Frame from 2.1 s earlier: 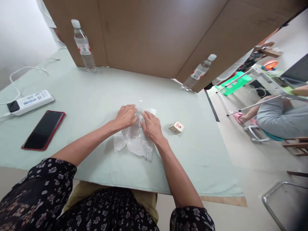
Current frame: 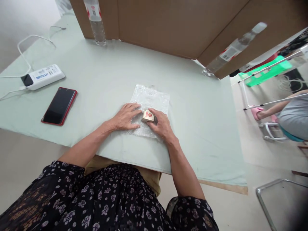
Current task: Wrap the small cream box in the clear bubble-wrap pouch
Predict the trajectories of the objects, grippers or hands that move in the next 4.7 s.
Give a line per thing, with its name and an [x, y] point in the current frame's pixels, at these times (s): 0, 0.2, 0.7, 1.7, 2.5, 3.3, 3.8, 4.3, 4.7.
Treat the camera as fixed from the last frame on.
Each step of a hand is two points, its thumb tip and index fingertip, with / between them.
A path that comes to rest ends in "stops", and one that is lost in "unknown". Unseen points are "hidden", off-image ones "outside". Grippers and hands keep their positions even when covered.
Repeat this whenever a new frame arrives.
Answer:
left hand: [139, 126]/[142, 113] [138, 126]/[142, 113] [138, 127]/[142, 113] [139, 116]/[141, 109] [146, 115]/[142, 116] [145, 115]/[141, 117] [145, 114]/[140, 116] [145, 113]/[140, 115] [136, 116]/[135, 112]
right hand: [148, 121]/[147, 109] [147, 122]/[147, 109] [147, 121]/[147, 108] [149, 136]/[144, 132] [151, 115]/[151, 117] [151, 116]/[149, 118] [154, 115]/[153, 114] [144, 122]/[141, 116] [144, 122]/[142, 117]

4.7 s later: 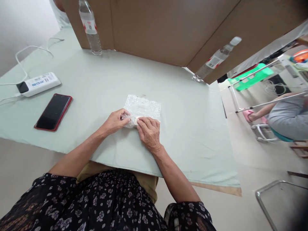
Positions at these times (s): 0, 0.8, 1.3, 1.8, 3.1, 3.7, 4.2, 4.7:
clear bubble-wrap pouch: [142, 112] [141, 113] [140, 114] [142, 112] [147, 112] [149, 111] [149, 116] [149, 116]
left hand: [130, 120]/[129, 117] [124, 121]/[119, 119] [127, 120]/[122, 120] [129, 116]/[126, 117] [138, 121]/[142, 122] [142, 121]/[145, 121] [140, 122]/[146, 120] [140, 123]/[148, 120]
right hand: [138, 125]/[135, 121] [138, 126]/[135, 121] [137, 126]/[135, 121] [138, 126]/[135, 122] [142, 127]/[139, 125] [143, 126]/[142, 117] [177, 116]/[176, 112] [171, 117]/[171, 117]

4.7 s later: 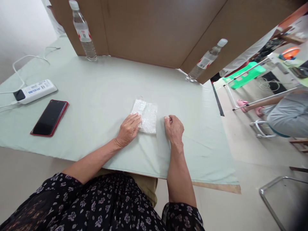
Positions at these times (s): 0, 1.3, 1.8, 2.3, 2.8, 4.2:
right hand: [166, 117]/[166, 117] [157, 116]/[157, 112] [149, 123]/[153, 112] [141, 121]/[144, 110] [141, 129]/[143, 115] [143, 115]/[145, 109]

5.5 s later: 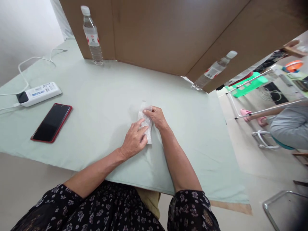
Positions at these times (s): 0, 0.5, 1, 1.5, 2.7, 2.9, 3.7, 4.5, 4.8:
clear bubble-wrap pouch: [145, 124] [144, 128] [142, 137] [141, 141] [144, 139] [145, 139] [145, 138] stops
left hand: [143, 135]/[149, 128] [142, 134]/[143, 128] [143, 137]/[145, 130] [140, 142]/[148, 131] [147, 143]/[148, 139] [148, 143]/[148, 138] [148, 141]/[148, 135] [146, 137]/[146, 130] [145, 137]/[146, 131]
right hand: [143, 111]/[146, 113] [145, 121]/[144, 123] [144, 138]/[140, 137] [143, 140]/[139, 137] [146, 136]/[145, 136] [149, 134]/[147, 138] [150, 135]/[147, 135] [149, 136]/[148, 130] [149, 135]/[148, 130]

